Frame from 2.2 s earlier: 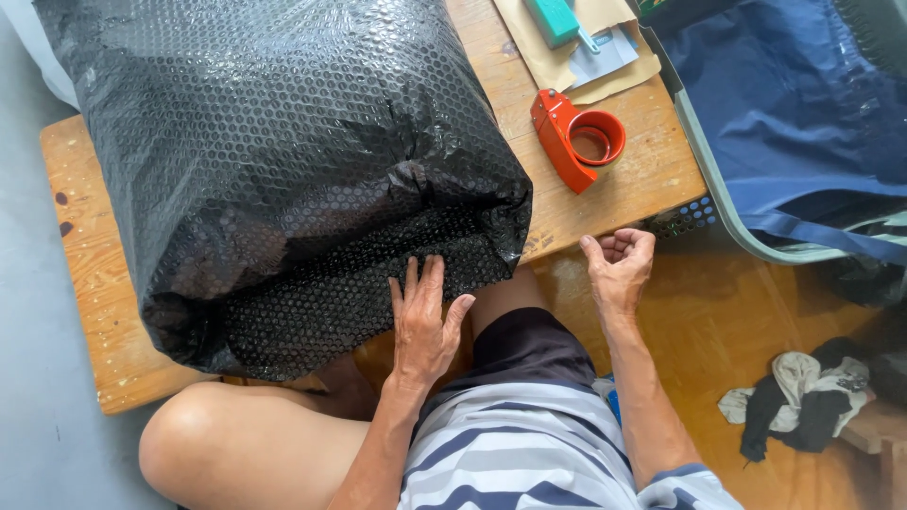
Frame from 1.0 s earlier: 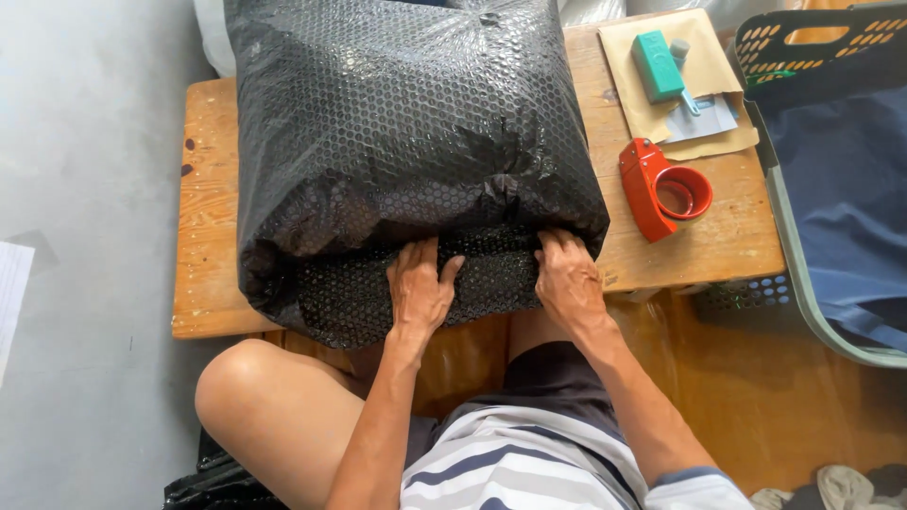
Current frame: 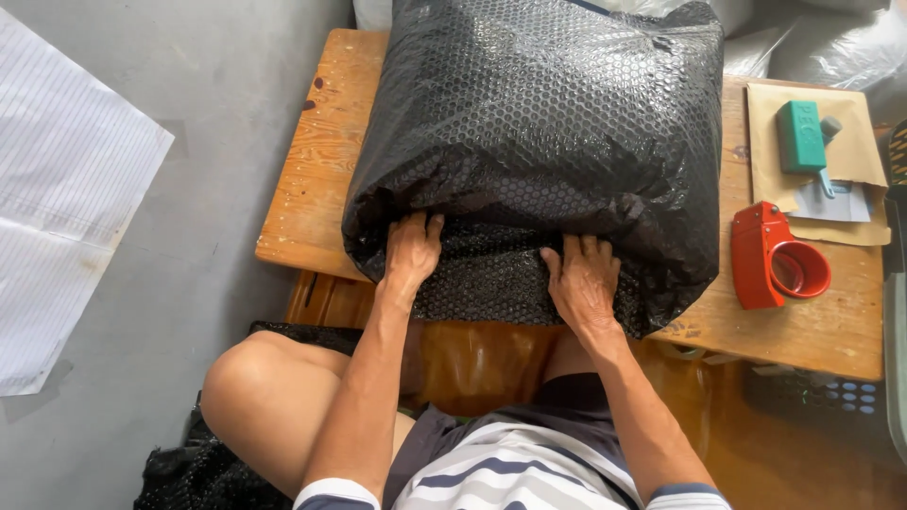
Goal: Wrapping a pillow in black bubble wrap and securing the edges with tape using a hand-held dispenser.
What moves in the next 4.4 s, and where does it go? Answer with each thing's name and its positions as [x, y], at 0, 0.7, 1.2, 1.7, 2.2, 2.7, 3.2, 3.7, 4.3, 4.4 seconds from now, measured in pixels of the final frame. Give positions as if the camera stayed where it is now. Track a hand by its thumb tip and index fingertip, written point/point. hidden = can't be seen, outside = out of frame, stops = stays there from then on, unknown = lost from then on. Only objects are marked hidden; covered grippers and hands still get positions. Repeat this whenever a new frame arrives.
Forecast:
left hand: [443, 214]/[433, 214] [458, 218]/[432, 226] [477, 200]/[432, 121] [444, 225]/[413, 137] [388, 226]/[349, 167] [380, 222]/[360, 218] [390, 214]/[347, 176] [386, 216]/[362, 199] [405, 211]/[386, 197] [458, 231]/[449, 232]
right hand: [546, 253]/[567, 231] [571, 221]/[572, 240] [562, 235]/[575, 249] [521, 261]/[535, 232] [427, 217]/[426, 205] [404, 250]/[400, 213] [390, 258]/[400, 211] [489, 265]/[498, 226] [513, 262]/[529, 234] [517, 267]/[531, 241]

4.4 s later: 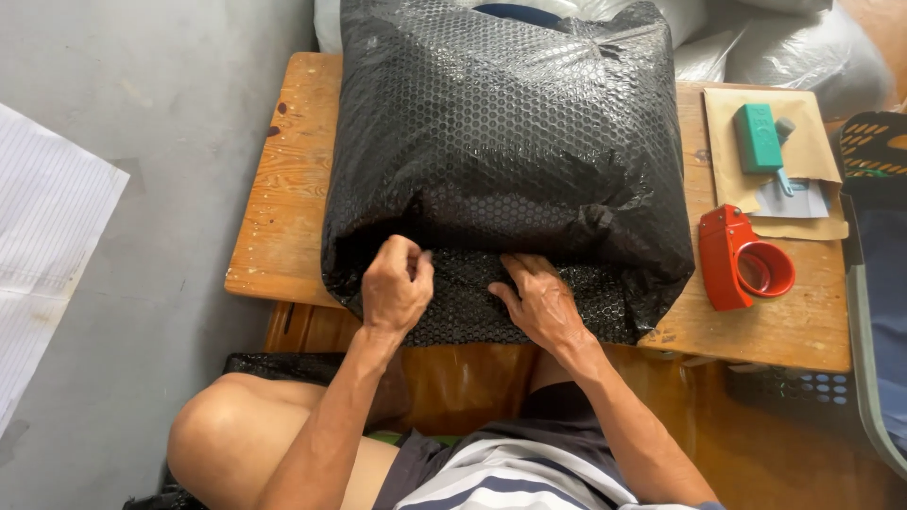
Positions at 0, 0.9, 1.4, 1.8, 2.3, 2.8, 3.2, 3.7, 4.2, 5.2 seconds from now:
pillow wrapped in black bubble wrap: [507, 156] [507, 158] [505, 159] [510, 156] [506, 141] [503, 138] [506, 134] [503, 139] stops
left hand: [427, 255]/[417, 256] [510, 265]/[490, 255] [522, 272]/[508, 248] [511, 237]/[508, 235] [507, 214]/[507, 210] [512, 199]/[510, 197] [521, 191]/[516, 191] stops
right hand: [489, 286]/[502, 258] [532, 324]/[523, 323] [531, 317]/[525, 318] [551, 260]/[539, 254] [537, 194]/[548, 189] [541, 197]/[545, 200] [530, 200]/[547, 193] [535, 346]/[545, 337] [556, 199]/[565, 202] [604, 237]/[617, 230]

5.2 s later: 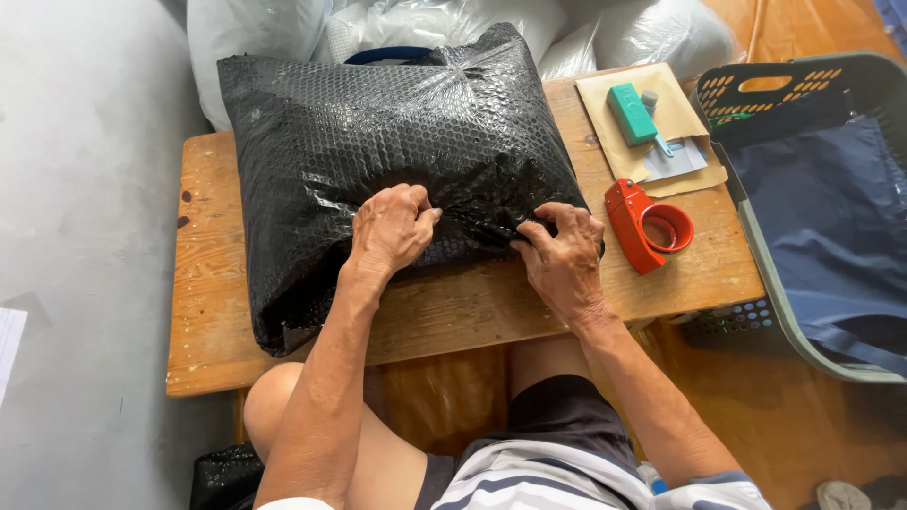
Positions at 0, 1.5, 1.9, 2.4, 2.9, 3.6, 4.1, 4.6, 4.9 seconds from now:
left hand: [435, 214]/[424, 218] [489, 217]/[483, 218] [489, 211]/[480, 210] [488, 211]/[487, 200] [488, 215]/[488, 206] [501, 315]/[502, 318] [508, 345]/[507, 344] [501, 350]/[534, 286] [499, 347]/[537, 291]
right hand: [515, 239]/[523, 230] [510, 211]/[516, 216] [506, 206]/[517, 206] [570, 207]/[575, 202] [567, 253]/[576, 245] [582, 289]/[579, 281] [567, 308]/[561, 270] [534, 329]/[546, 266] [535, 341]/[546, 262]

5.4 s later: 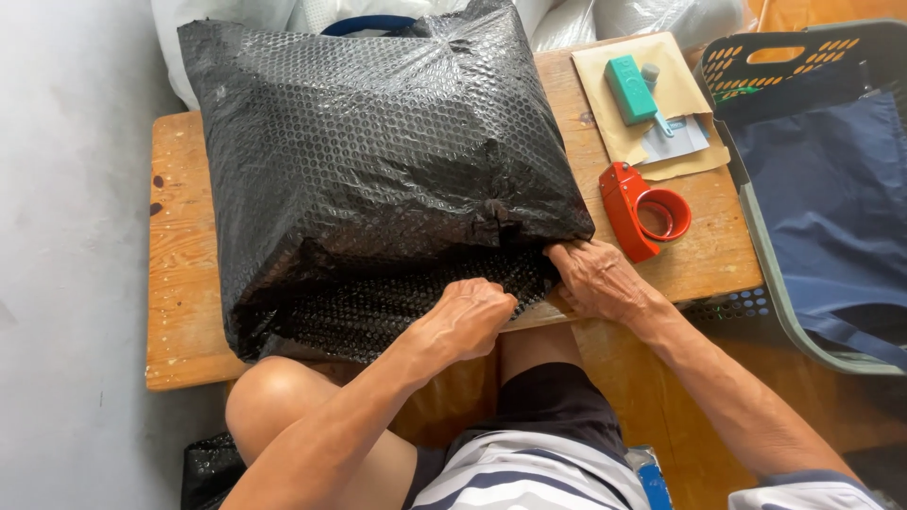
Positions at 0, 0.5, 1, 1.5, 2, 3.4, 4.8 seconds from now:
left hand: [484, 324]/[497, 317] [480, 225]/[480, 225] [478, 221]/[474, 221] [477, 219]/[473, 220] [478, 227]/[475, 228] [537, 238]/[534, 238] [517, 238]/[514, 236]
right hand: [560, 286]/[558, 263] [558, 264]/[553, 254] [569, 248]/[570, 243] [568, 241]/[571, 237] [569, 245]/[568, 234] [555, 260]/[575, 248] [547, 228]/[570, 222]

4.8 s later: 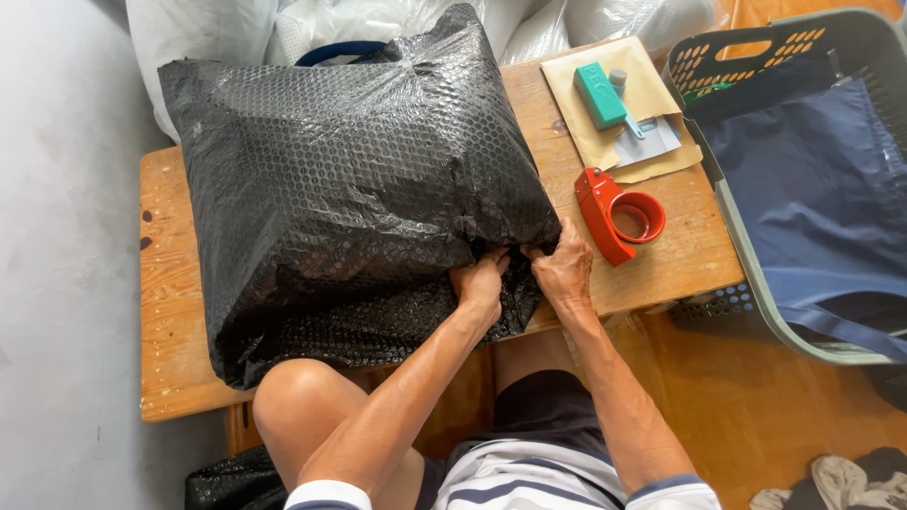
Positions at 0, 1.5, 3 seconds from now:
left hand: [496, 251]/[495, 249] [513, 276]/[522, 257] [524, 277]/[523, 251]
right hand: [525, 240]/[548, 232] [532, 273]/[548, 263] [501, 348]/[499, 328]

